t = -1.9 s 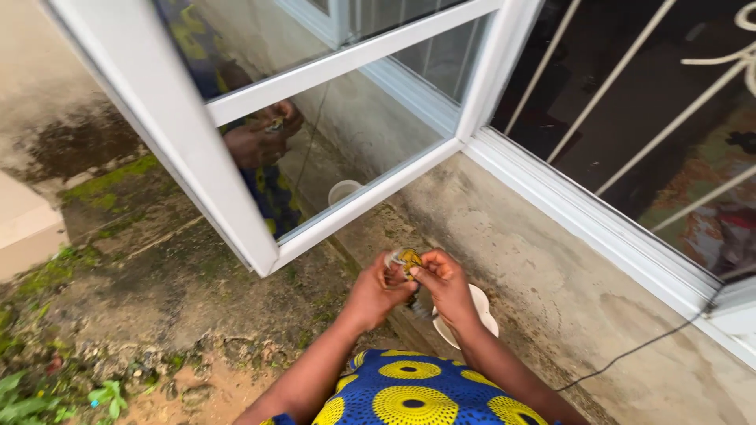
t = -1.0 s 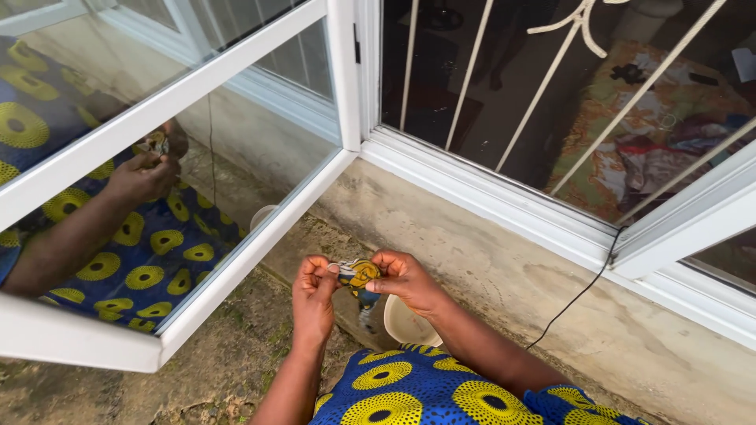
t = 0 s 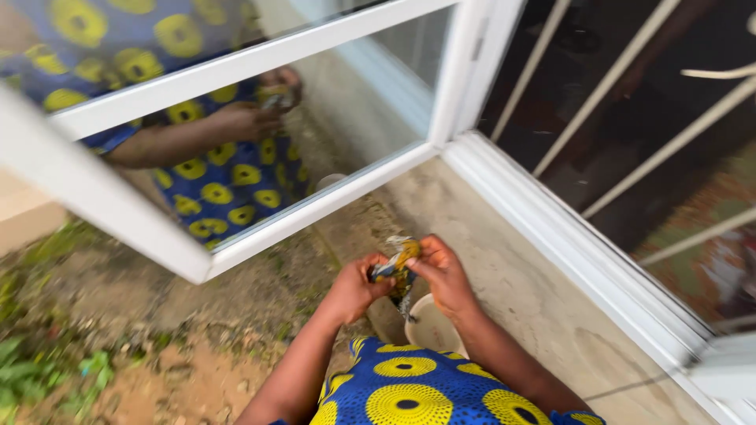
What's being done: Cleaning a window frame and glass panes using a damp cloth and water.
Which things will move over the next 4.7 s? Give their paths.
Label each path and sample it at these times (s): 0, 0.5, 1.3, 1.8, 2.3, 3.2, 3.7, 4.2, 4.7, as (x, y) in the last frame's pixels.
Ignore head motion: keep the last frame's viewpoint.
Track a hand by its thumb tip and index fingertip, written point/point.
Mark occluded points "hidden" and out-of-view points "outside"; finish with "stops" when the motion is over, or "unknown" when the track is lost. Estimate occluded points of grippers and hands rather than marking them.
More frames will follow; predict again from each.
blue and yellow patterned cloth: (398, 263) (358, 260) (273, 242) (271, 250) (327, 259) (402, 206) (324, 196) (327, 246) (343, 179)
left hand: (395, 284)/(393, 273) (339, 239)/(345, 240) (241, 221)/(252, 222) (251, 236)/(257, 233) (289, 243)/(292, 247) (377, 251)/(374, 219) (328, 238)/(304, 206) (331, 267)/(315, 250) (361, 222)/(335, 185)
right hand: (410, 262)/(412, 252) (404, 245)/(398, 237) (313, 234)/(315, 223) (309, 254)/(310, 245) (359, 237)/(356, 227) (440, 197)/(436, 185) (365, 220)/(345, 191) (351, 253)/(337, 239) (409, 187)/(373, 164)

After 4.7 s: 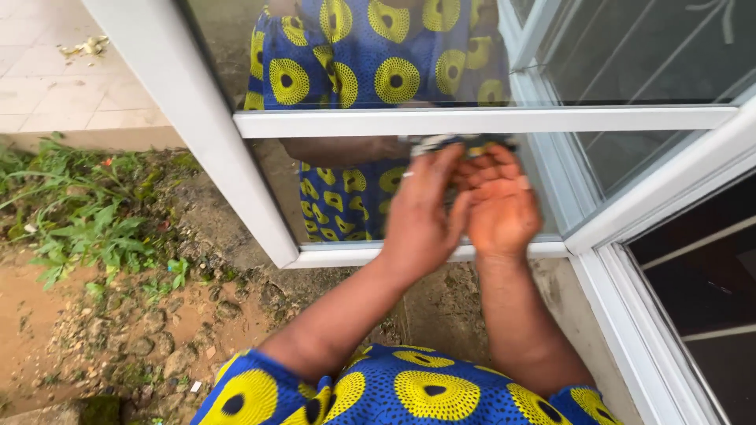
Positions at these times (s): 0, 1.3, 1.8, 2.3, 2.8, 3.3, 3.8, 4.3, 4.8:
blue and yellow patterned cloth: (463, 146) (288, 154) (303, 213) (405, 147) (443, 197) (412, 204) (523, 170) (450, 217) (476, 169)
left hand: (467, 195)/(457, 147) (302, 196)/(270, 159) (318, 234)/(304, 219) (417, 184)/(402, 150) (447, 239)/(438, 206) (423, 230)/(411, 206) (524, 213)/(524, 175) (449, 260)/(446, 223) (491, 215)/(477, 168)
right hand: (528, 179)/(496, 143) (323, 178)/(302, 142) (324, 231)/(315, 213) (468, 160)/(430, 139) (483, 210)/(470, 203) (452, 204)/(430, 198) (571, 182)/(554, 174) (474, 228)/(468, 222) (530, 179)/(505, 163)

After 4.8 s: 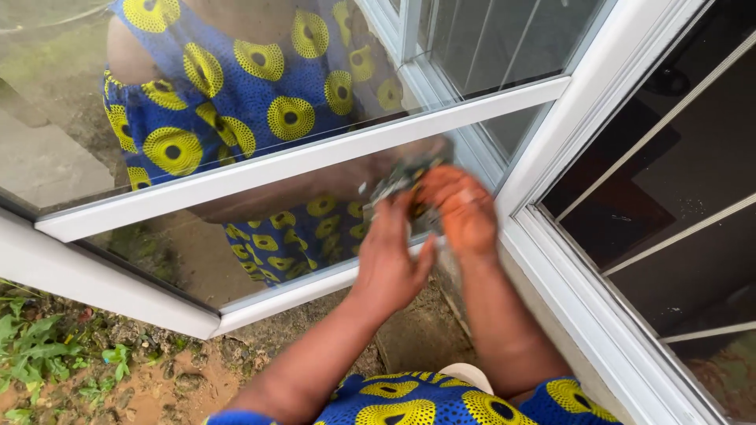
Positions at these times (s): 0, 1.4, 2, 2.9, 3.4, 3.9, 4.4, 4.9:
blue and yellow patterned cloth: (410, 189) (371, 241) (378, 258) (409, 296) (263, 339) (264, 324) (230, 384) (200, 424)
left hand: (432, 239)/(409, 192) (374, 282)/(369, 248) (381, 297)/(378, 266) (393, 343)/(394, 317) (257, 379)/(246, 353) (275, 363)/(264, 335) (214, 404)/(196, 410) outside
right hand: (467, 191)/(441, 174) (385, 250)/(384, 236) (388, 277)/(385, 257) (394, 326)/(393, 297) (249, 379)/(234, 348) (262, 370)/(253, 331) outside/(268, 393) outside

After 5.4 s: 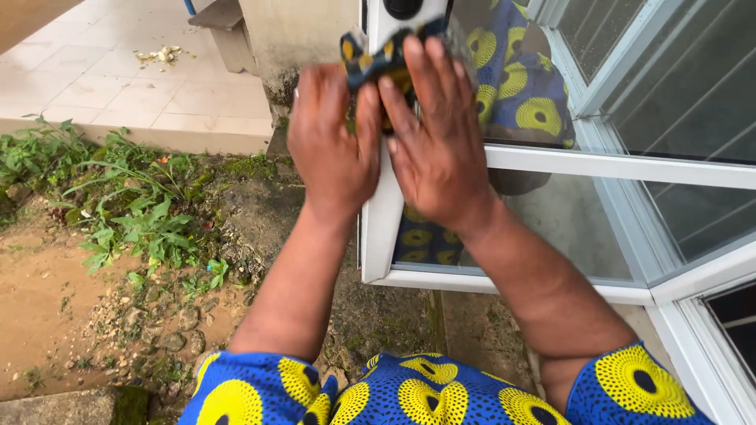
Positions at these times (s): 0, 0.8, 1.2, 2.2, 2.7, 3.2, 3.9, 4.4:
blue and yellow patterned cloth: (384, 65) (367, 159) (475, 129) outside (589, 149) (721, 131) outside (619, 231)
left hand: (369, 87)/(360, 67) (352, 174)/(341, 154) (440, 148)/(441, 126) (709, 208)/(744, 165) (568, 175)/(587, 148) (664, 178)/(707, 132) outside (570, 259)/(601, 236)
right hand: (394, 138)/(389, 78) (377, 206)/(366, 170) (453, 179)/(449, 152) (726, 189)/(751, 165) (599, 182)/(607, 155) (714, 157)/(722, 144) outside (615, 241)/(620, 238)

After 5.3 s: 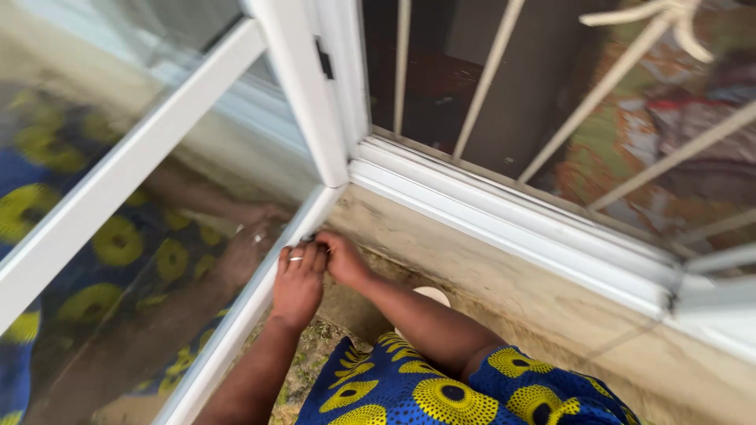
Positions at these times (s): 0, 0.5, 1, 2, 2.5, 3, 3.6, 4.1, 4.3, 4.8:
blue and yellow patterned cloth: (314, 242) (310, 371) outside (333, 361) (370, 325) (394, 349) stops
heart-shaped plastic bowl: (430, 300) (430, 300) (430, 300) (430, 300) (430, 300) (432, 278) (443, 282) (425, 307) (412, 331) (444, 394)
left hand: (315, 269)/(320, 247) (292, 351)/(291, 347) (344, 398)/(344, 395) (323, 352)/(324, 350) (348, 331)/(341, 322) (389, 297)/(386, 283) (388, 288)/(381, 272) (369, 316)/(366, 302) (352, 332)/(355, 324) (378, 334)/(386, 327)
right hand: (315, 249)/(311, 245) (313, 351)/(312, 346) (359, 423)/(355, 415) (342, 347)/(342, 345) (373, 319)/(375, 317) (422, 315)/(435, 306) (451, 320)/(461, 311) (449, 337)/(451, 327) (441, 353)/(443, 340) (464, 400)/(476, 388)

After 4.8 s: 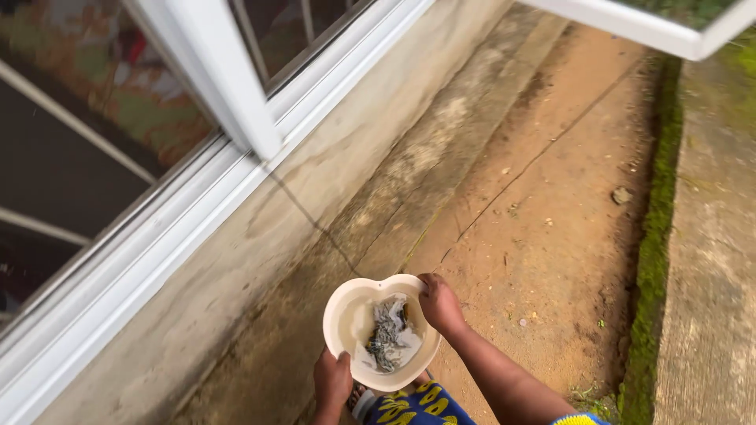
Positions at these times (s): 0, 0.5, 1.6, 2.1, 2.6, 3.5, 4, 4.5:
blue and yellow patterned cloth: (389, 331) (436, 339) (558, 265) (640, 234) (648, 239) (712, 190) (734, 160) (745, 143)
heart-shaped plastic bowl: (383, 332) (493, 342) (737, 241) outside outside outside outside outside
left hand: (346, 353)/(344, 340) (415, 335)/(415, 323) (601, 230)/(594, 227) (678, 181)/(669, 179) (721, 174)/(715, 172) outside outside outside
right hand: (424, 292)/(419, 277) (454, 341)/(457, 310) (619, 244)/(618, 251) (708, 194)/(718, 200) (734, 195)/(729, 202) outside outside outside

